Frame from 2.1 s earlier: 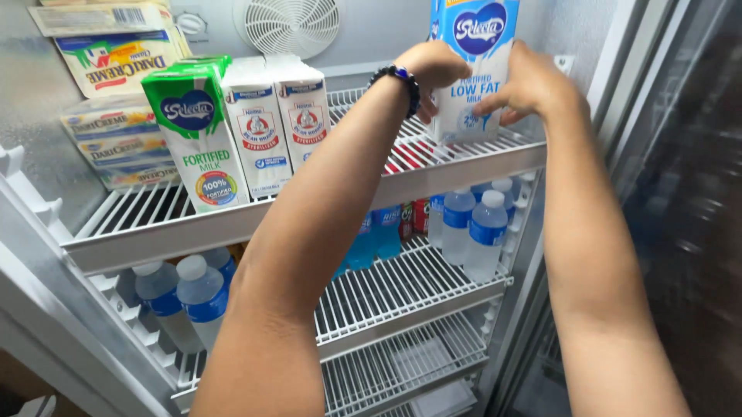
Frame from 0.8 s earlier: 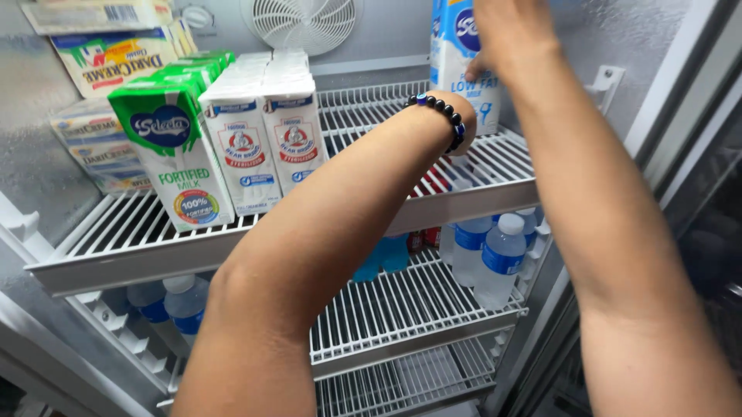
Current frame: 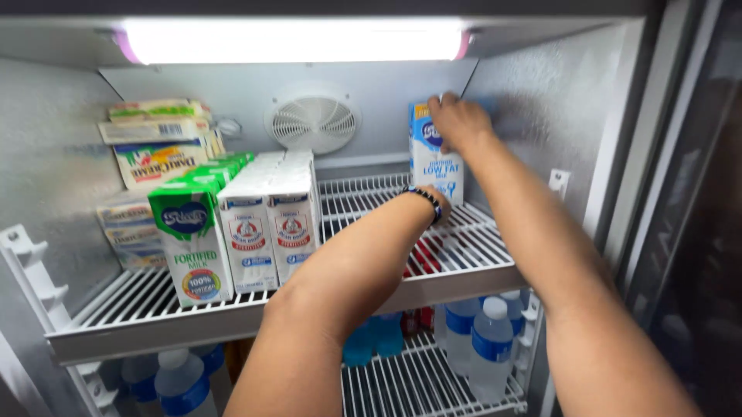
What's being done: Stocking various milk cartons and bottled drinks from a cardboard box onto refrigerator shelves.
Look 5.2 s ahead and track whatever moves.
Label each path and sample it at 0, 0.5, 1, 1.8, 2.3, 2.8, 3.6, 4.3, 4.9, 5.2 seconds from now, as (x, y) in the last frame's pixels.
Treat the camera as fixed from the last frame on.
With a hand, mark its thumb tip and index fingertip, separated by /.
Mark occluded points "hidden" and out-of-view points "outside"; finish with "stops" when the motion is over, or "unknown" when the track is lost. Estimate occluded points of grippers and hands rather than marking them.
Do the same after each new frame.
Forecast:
left hand: (435, 227)/(436, 217) (441, 216)/(437, 209) (440, 215)/(433, 197) (450, 222)/(436, 195) (450, 153)/(452, 154) unknown
right hand: (444, 148)/(438, 103) (451, 149)/(430, 102) (447, 128)/(432, 102) (452, 117)/(447, 101) (483, 120)/(464, 103) (471, 227)/(466, 222) outside outside outside outside

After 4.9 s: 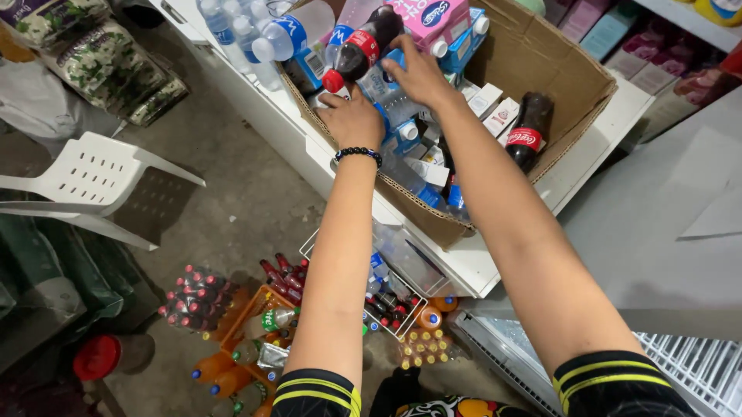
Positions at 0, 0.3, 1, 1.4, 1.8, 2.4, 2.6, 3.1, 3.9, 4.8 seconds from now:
blue Selecta low fat milk carton: (388, 67) (400, 77) (413, 75) (432, 87) (447, 112) (689, 304) outside hidden hidden hidden
Coca-Cola bottle with red cap: (363, 46) (362, 52) (366, 59) (380, 93) (380, 93) (380, 93) (380, 93) hidden hidden hidden
left hand: (362, 100)/(345, 79) (377, 83)/(357, 95) (385, 78)/(377, 82) (397, 83)/(376, 84) (407, 77)/(378, 81) (551, 302)/(557, 237) outside unknown
right hand: (386, 64)/(396, 40) (400, 59)/(415, 54) (423, 64)/(450, 57) (459, 106)/(501, 67) (470, 169)/(541, 112) unknown

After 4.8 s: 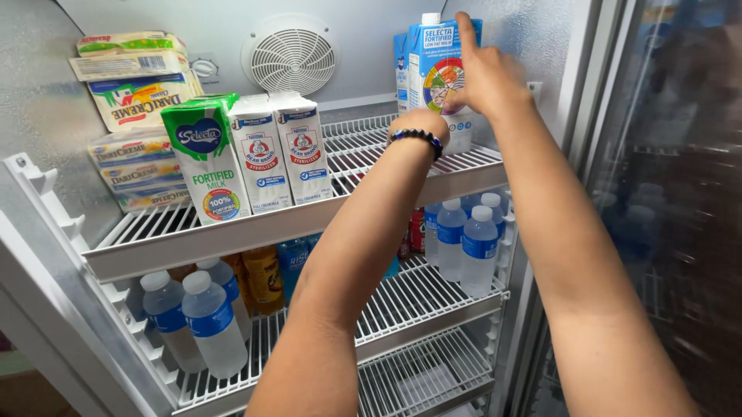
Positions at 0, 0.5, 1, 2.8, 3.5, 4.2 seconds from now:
left hand: (432, 116)/(420, 115) (432, 147)/(430, 144) (432, 153)/(426, 154) unknown
right hand: (449, 107)/(464, 12) (450, 105)/(465, 20) (446, 103)/(460, 29) (369, 236)/(380, 219) outside outside

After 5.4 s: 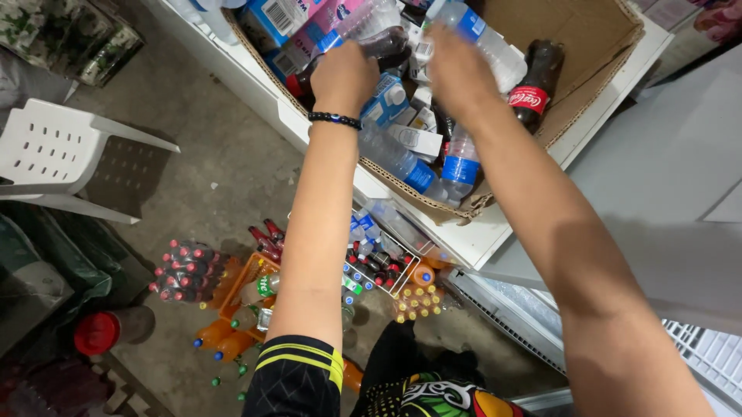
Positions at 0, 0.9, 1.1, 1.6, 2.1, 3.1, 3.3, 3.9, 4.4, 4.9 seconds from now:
blue Selecta low fat milk carton: (383, 102) (390, 88) (395, 73) (451, 18) outside (596, 39) outside hidden hidden hidden
Coca-Cola bottle with red cap: (369, 53) (396, 23) (396, 7) (389, 65) (389, 65) hidden hidden hidden hidden hidden
clear water bottle with blue label: (478, 41) (506, 25) stops
left hand: (371, 51)/(358, 56) outside/(378, 25) outside/(383, 11) (457, 33)/outside (472, 71)/outside (503, 72)/(513, 14) outside unknown
right hand: (440, 66)/(439, 26) (417, 91)/(394, 58) (424, 75)/(397, 28) (451, 21)/outside outside (598, 133)/(577, 107) outside unknown

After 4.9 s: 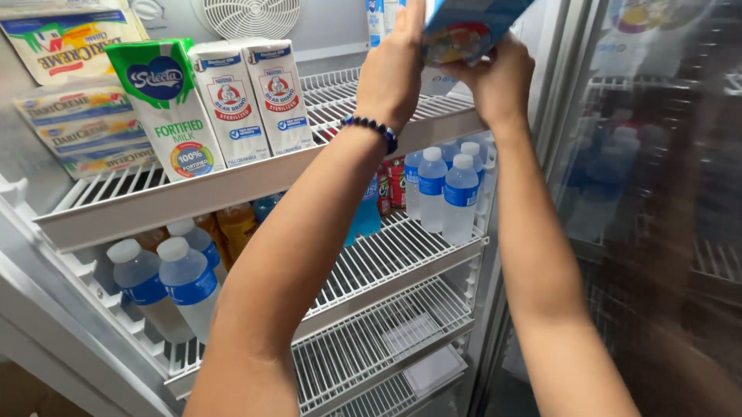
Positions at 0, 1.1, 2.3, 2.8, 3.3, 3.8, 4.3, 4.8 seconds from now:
blue Selecta low fat milk carton: (473, 25) (422, 33) (425, 28) (436, 41) hidden hidden hidden hidden
left hand: (406, 53)/outside (404, 66)/(390, 50) (388, 54)/(411, 53) (410, 68)/(416, 52) (243, 356)/(236, 353) outside outside outside
right hand: (442, 64)/(466, 32) (436, 70)/(452, 48) (434, 91)/(436, 60) (443, 77)/(443, 77) unknown

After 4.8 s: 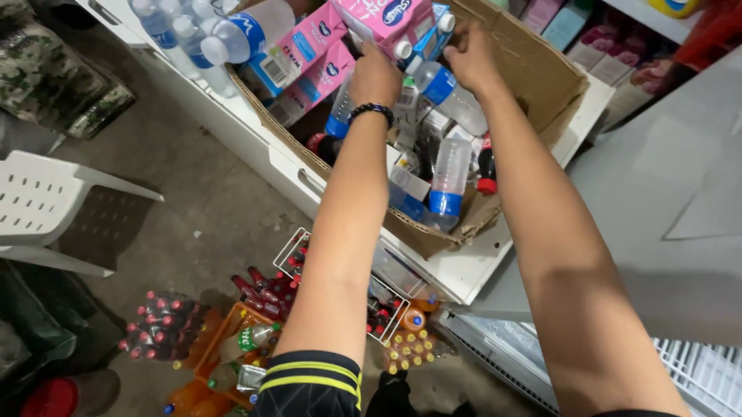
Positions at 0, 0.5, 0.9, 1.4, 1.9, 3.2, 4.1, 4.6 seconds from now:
pink Selecta non-fat milk carton: (380, 20) (367, 4) (364, 6) (371, 13) outside hidden hidden hidden
left hand: (390, 66)/(369, 47) (386, 42)/(364, 37) (364, 31)/(353, 48) (367, 25)/outside unknown
right hand: (448, 49)/(458, 30) (402, 14)/(416, 7) (396, 25)/(410, 27) (456, 121)/(469, 73) outside unknown

